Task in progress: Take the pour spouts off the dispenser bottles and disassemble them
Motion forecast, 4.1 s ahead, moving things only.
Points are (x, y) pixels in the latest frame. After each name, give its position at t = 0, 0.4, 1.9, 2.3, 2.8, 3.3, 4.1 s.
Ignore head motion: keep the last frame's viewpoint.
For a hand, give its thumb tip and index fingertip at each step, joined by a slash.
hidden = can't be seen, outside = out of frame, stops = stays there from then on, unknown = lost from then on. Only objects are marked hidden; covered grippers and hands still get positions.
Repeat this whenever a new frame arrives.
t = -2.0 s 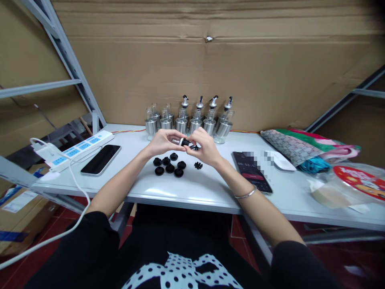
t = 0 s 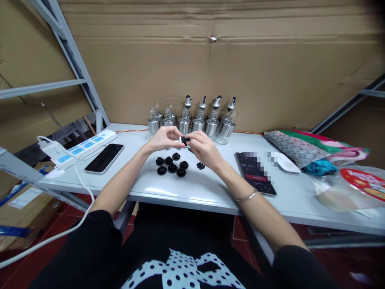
left hand: (186, 148)/(181, 139) (177, 141)/(176, 131) (179, 149)/(181, 140) (175, 136)/(178, 136) (155, 122)/(153, 116) (155, 128)/(148, 119) (171, 132)/(147, 120)
right hand: (190, 143)/(186, 150) (193, 140)/(191, 140) (186, 159)/(175, 155) (168, 175)/(167, 148) (164, 181)/(161, 162) (162, 180)/(158, 156) unknown

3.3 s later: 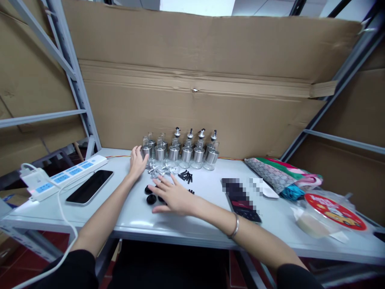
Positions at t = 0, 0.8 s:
left hand: (147, 154)/(141, 146) (162, 159)/(140, 147)

